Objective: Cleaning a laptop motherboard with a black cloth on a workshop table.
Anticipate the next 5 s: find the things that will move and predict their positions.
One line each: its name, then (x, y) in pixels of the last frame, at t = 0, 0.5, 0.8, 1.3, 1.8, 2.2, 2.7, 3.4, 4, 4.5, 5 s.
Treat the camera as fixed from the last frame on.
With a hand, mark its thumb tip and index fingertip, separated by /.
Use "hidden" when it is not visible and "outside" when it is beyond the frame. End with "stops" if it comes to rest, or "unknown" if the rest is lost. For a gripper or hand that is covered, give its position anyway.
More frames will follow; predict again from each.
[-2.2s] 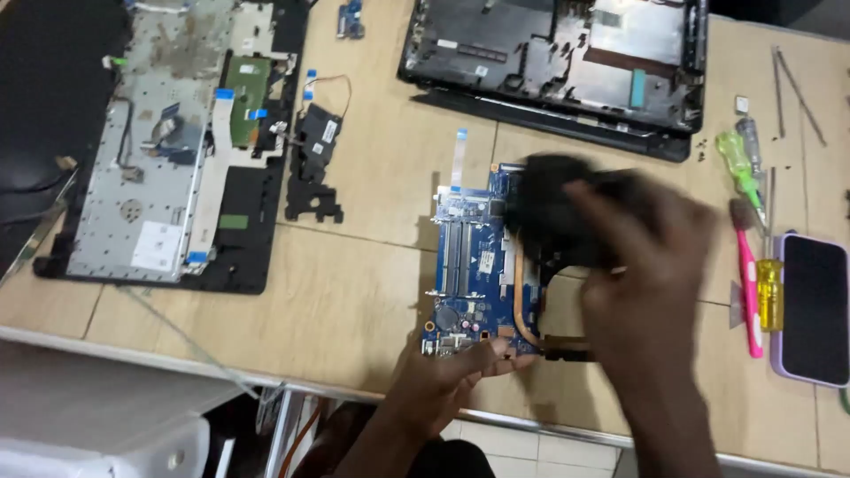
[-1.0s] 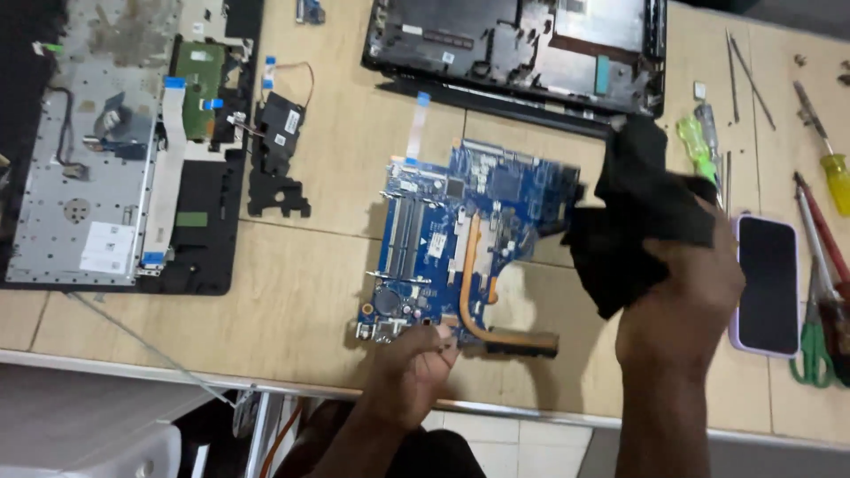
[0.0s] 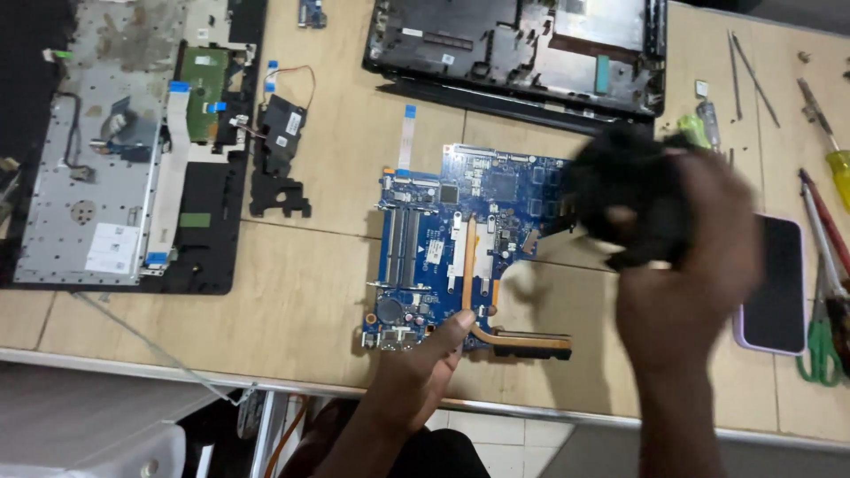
blue laptop motherboard with copper heat pipe: (464, 247) (468, 255) (450, 234) (448, 233) (452, 232) (451, 232) (447, 226) (441, 218) (445, 226) (461, 231) (468, 235)
black cloth: (631, 197) (542, 187) (622, 175) (509, 251) (677, 163) (554, 229) (611, 255) (615, 245) (608, 270) (661, 256) (654, 260)
left hand: (468, 316)/(453, 267) (474, 322)/(449, 285) (455, 307)/(443, 278) (452, 301)/(448, 278) (451, 306)/(442, 282) (453, 304)/(429, 255) (445, 297)/(430, 262) (441, 287)/(427, 260) (445, 295)/(431, 254) (461, 296)/(453, 274) (469, 300)/(482, 280)
right hand: (625, 197)/(674, 159) (544, 211)/(549, 140) (623, 220)/(686, 124) (502, 292)/(526, 183) (648, 194)/(777, 123) (563, 270)/(572, 175) (618, 266)/(641, 211) (569, 270)/(591, 256) (653, 226)/(663, 226) (572, 243)/(572, 228) (534, 264)/(536, 245)

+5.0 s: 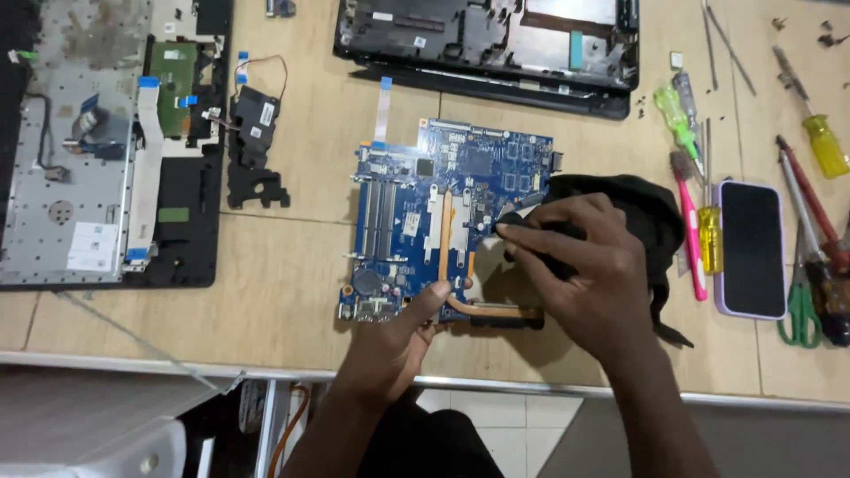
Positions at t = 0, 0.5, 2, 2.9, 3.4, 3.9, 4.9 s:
blue laptop motherboard with copper heat pipe: (444, 219) (452, 222) (427, 215) (458, 234) (461, 233) (433, 232) (437, 248)
black cloth: (622, 232) (620, 233) (599, 230) (621, 229) (623, 232) (633, 215) (619, 195)
left hand: (447, 282)/(462, 263) (457, 285)/(471, 285) (429, 280)/(423, 248) (458, 296)/(447, 252) (464, 297)/(459, 259) (430, 296)/(434, 279) (436, 321)/(450, 322)
right hand: (508, 243)/(507, 224) (517, 244)/(492, 213) (553, 207)/(533, 179) (530, 204)/(508, 180) (537, 200)/(528, 170) (714, 173)/(714, 135) (550, 211)/(531, 200)

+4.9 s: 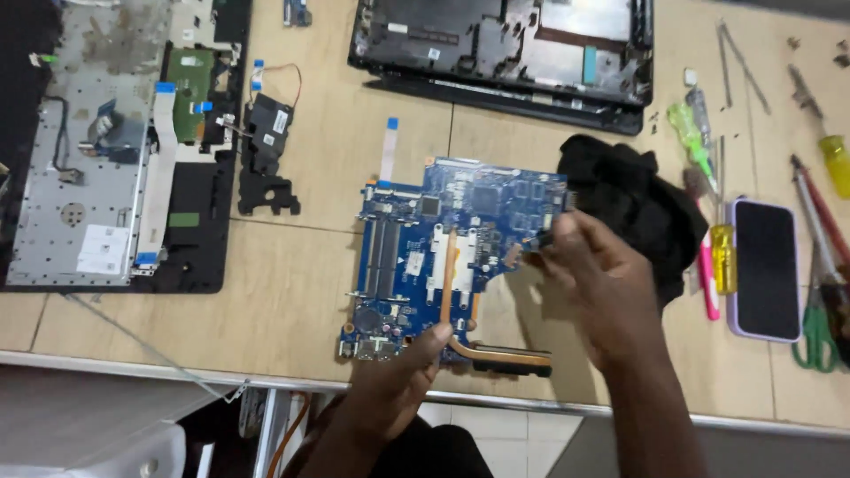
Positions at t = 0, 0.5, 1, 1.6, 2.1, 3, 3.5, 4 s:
blue laptop motherboard with copper heat pipe: (448, 259) (450, 264) (441, 263) (433, 260) (412, 249) (415, 241) (417, 236) (443, 242)
black cloth: (637, 212) (637, 212) (637, 212) (637, 212) (643, 231) (659, 281) (651, 281) (688, 261)
left hand: (444, 333)/(458, 335) (363, 332)/(375, 296) (357, 332)/(361, 305) (348, 328)/(352, 302) (342, 310)/(346, 287) (347, 300)/(347, 275) (350, 300)/(352, 271) (374, 300)/(369, 273)
right hand: (564, 225)/(544, 213) (557, 239)/(565, 245) (564, 213)/(545, 234) (561, 211)/(533, 210) (686, 260)/(707, 226) (602, 298)/(633, 271) (623, 368)/(641, 378) (780, 260)/(794, 254)

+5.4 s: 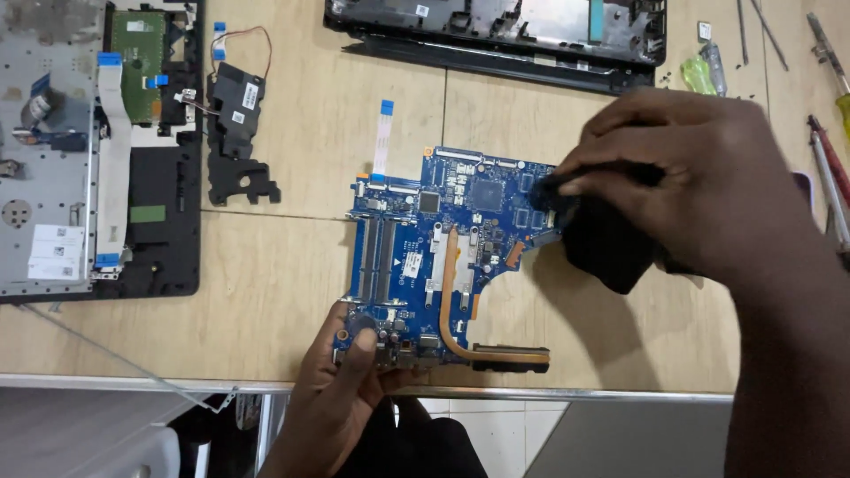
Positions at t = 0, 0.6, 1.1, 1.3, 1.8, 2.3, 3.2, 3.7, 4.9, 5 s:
blue laptop motherboard with copper heat pipe: (448, 254) (446, 244) (443, 251) (454, 255) (460, 255) (466, 247) (470, 184) (468, 184) (485, 183) (486, 182)
black cloth: (614, 232) (607, 230) (666, 211) stops
left hand: (366, 329)/(372, 286) (366, 317)/(369, 278) (367, 326)/(366, 286) (374, 326)/(373, 289) (384, 328)/(380, 287) (383, 321)/(383, 282) (374, 267)/(344, 237) (386, 268)/(360, 230) (405, 273)/(397, 224) (395, 273)/(402, 230)
right hand: (569, 181)/(562, 165) (541, 235)/(524, 222) (581, 171)/(557, 166) (575, 191)/(566, 181) (588, 187)/(582, 170) (620, 174)/(589, 168) (583, 285)/(554, 279) (568, 296)/(562, 275) (580, 282)/(562, 265) (581, 280)/(566, 262)

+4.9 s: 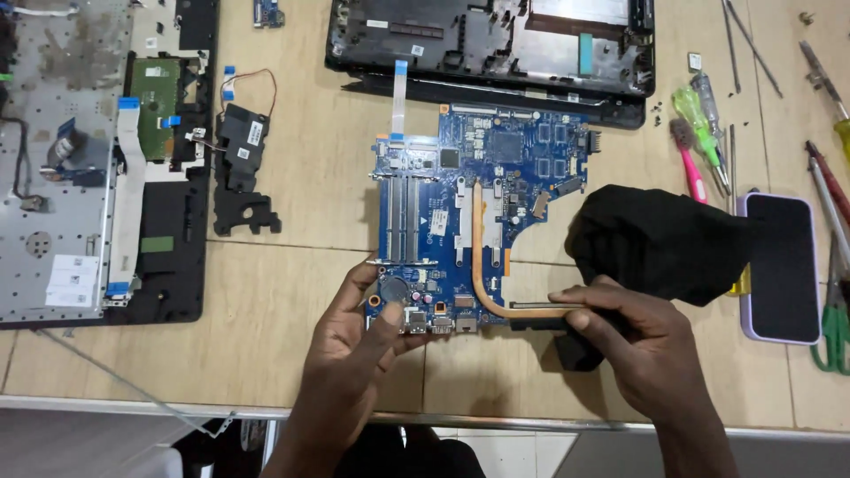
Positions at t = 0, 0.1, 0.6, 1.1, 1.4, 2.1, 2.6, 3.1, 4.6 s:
blue laptop motherboard with copper heat pipe: (475, 216) (477, 216) (482, 223) (477, 234) (479, 230) (472, 234) (466, 223) (461, 239) (458, 239)
black cloth: (653, 252) (653, 252) (653, 252) (653, 252) (653, 252) (653, 252) (653, 252) (596, 239) (550, 265)
left hand: (396, 306)/(392, 255) (386, 306)/(397, 262) (408, 297)/(392, 253) (399, 267)/(403, 238) (400, 250)/(406, 240) (389, 225)/(388, 269) (403, 286)/(387, 232) (403, 295)/(395, 240) (404, 295)/(400, 238)
right hand: (571, 313)/(555, 296) (573, 311)/(558, 292) (580, 315)/(568, 296) (581, 318)/(566, 302) (581, 320)/(567, 304) (574, 319)/(560, 305) (580, 319)/(568, 289) (479, 255)/(457, 219) (432, 239)/(408, 205)

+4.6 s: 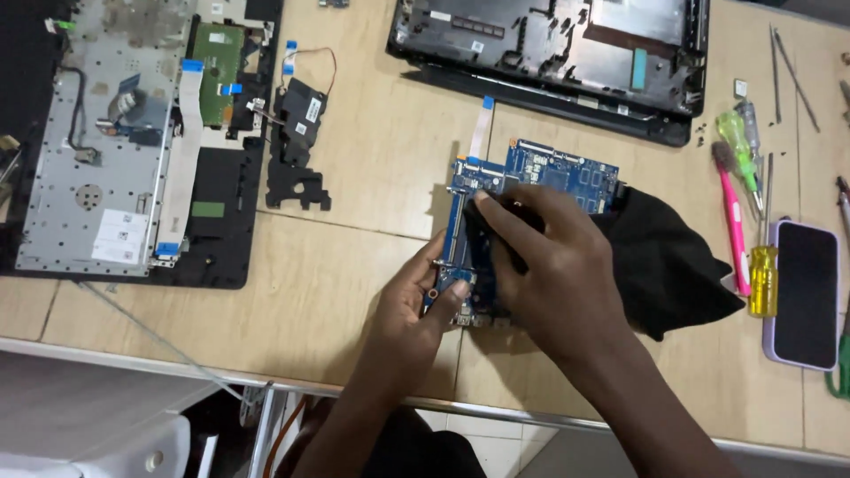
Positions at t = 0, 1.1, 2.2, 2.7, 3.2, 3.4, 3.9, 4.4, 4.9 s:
blue laptop motherboard with copper heat pipe: (519, 234) (514, 238) (512, 241) (506, 242) (500, 245) (495, 242) stops
black cloth: (651, 263) (646, 265) (645, 268) (629, 261) (720, 232) (671, 236) (638, 241) stops
left hand: (464, 282)/(456, 227) (464, 289)/(459, 226) (459, 284)/(446, 232) (452, 281)/(430, 243) (446, 274)/(424, 244) (446, 272)/(420, 241) (454, 301)/(437, 258) (465, 306)/(441, 260) (463, 296)/(441, 262)
right hand: (494, 231)/(480, 196) (469, 230)/(467, 215) (474, 255)/(474, 245) (686, 194)/(682, 176) (667, 177)/(661, 170) (528, 234)/(504, 221) (461, 269)/(447, 248) (460, 218)/(452, 207) (454, 262)/(450, 258)

